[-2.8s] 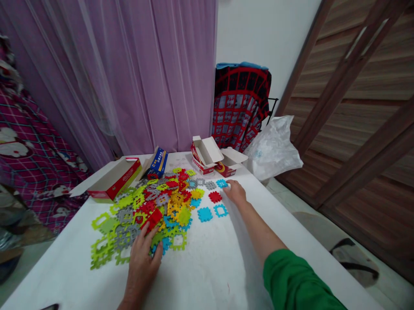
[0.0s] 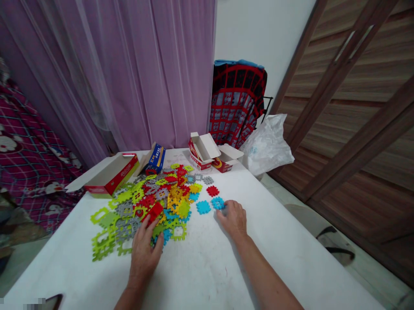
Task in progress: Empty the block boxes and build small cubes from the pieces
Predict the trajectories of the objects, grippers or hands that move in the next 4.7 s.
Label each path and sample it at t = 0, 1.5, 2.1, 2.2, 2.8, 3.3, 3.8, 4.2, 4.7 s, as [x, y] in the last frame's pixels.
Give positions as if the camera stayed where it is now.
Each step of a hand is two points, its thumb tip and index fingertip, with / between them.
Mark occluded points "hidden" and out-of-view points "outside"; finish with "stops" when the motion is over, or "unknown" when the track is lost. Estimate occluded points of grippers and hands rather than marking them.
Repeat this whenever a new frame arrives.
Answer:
red square block piece: [155, 211] [155, 211] [157, 216] [157, 217] [160, 217] [169, 183] hidden hidden hidden
left hand: [159, 233]/[158, 221] [158, 233]/[158, 221] [154, 234]/[155, 224] [152, 232]/[151, 220] [150, 225]/[151, 218] [169, 184]/[164, 179] [128, 234]/[120, 224] [149, 232]/[138, 222] [169, 250]/[160, 226]
right hand: [221, 211]/[224, 206] [224, 213]/[219, 212] [223, 212]/[217, 210] [223, 212]/[217, 210] [221, 214]/[215, 212] [221, 214]/[215, 213] [220, 216]/[215, 215] [219, 218]/[214, 217] [202, 225]/[195, 214]

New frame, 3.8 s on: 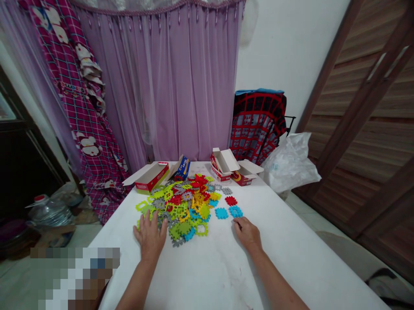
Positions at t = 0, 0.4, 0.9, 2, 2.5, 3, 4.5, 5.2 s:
lime green solid square piece: [204, 211] [204, 211] [204, 211] [251, 212] [249, 207] [238, 190] stops
left hand: [162, 220]/[156, 213] [175, 224]/[168, 215] [190, 243]/[184, 221] [187, 238]/[183, 223] [184, 238]/[182, 223] stops
right hand: [237, 223]/[232, 223] [236, 225]/[231, 225] [220, 227]/[213, 217] [256, 213]/[255, 210] [249, 211]/[252, 206] [237, 193]/[242, 189] [219, 199]/[211, 192] [213, 202]/[214, 193]

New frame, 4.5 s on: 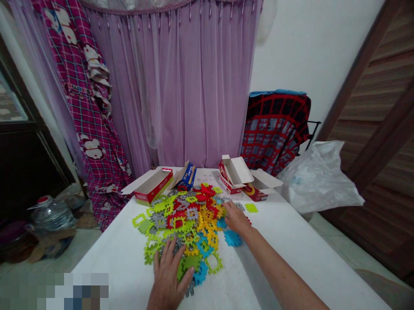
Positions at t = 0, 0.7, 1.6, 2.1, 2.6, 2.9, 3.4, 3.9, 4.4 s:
lime green square frame piece: [222, 212] [223, 215] [254, 206] stops
grey square frame piece: [228, 201] [228, 201] [228, 201] [228, 201] [228, 201] [228, 201] [228, 201] [225, 195] [214, 209]
right hand: [229, 217]/[220, 207] [221, 220]/[223, 208] [253, 207]/[260, 205] [247, 208]/[255, 207] [248, 208]/[257, 208] [254, 207]/[259, 205] [231, 204]/[230, 197] [228, 201]/[224, 191] [218, 206]/[215, 210]

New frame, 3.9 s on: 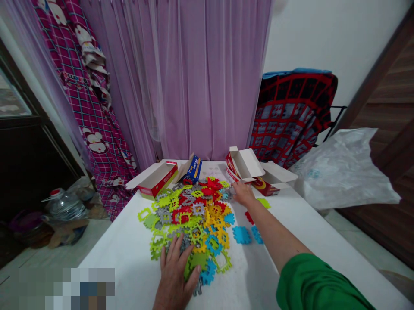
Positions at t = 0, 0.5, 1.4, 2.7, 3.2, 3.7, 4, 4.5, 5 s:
grey square frame piece: [232, 189] [221, 204] [217, 214] [246, 201] stops
right hand: [236, 195]/[232, 185] [226, 201]/[222, 205] [215, 222]/[216, 208] [246, 202]/[253, 197] stops

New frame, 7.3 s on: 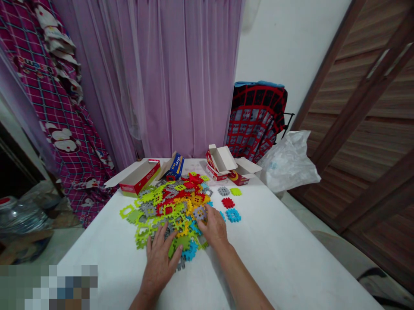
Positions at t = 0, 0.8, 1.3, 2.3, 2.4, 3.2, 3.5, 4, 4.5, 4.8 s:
grey square frame piece: [201, 214] [225, 234] [225, 230] [224, 189] stops
grey square frame piece: [208, 192] [208, 192] [208, 192] [208, 192] [208, 192] [208, 192] [208, 192] [209, 187] [208, 203] [199, 206]
right hand: [202, 220]/[203, 206] [225, 241]/[228, 225] [227, 235]/[232, 221] [224, 192]/[228, 184] [224, 192]/[228, 184] [223, 192]/[227, 183] [214, 192]/[211, 191] [211, 190]/[209, 187] [214, 206]/[203, 203] [202, 213]/[192, 205]

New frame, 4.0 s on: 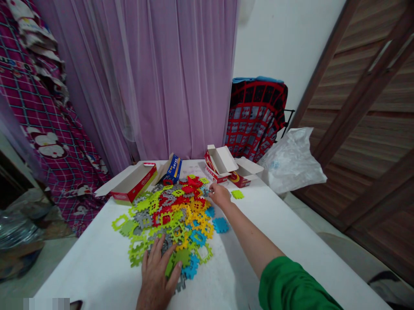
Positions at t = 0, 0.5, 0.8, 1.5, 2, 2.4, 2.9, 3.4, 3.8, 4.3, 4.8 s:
grey square frame piece: [209, 191] [208, 209] [198, 213] [204, 218] [208, 220] [210, 217] [215, 206] [224, 191] stops
right hand: [211, 194]/[209, 190] [215, 212]/[203, 210] [202, 221]/[191, 212] [201, 225]/[207, 213] [214, 229]/[201, 214] [211, 230]/[203, 215] [216, 213]/[216, 204] [222, 194]/[230, 190] stops

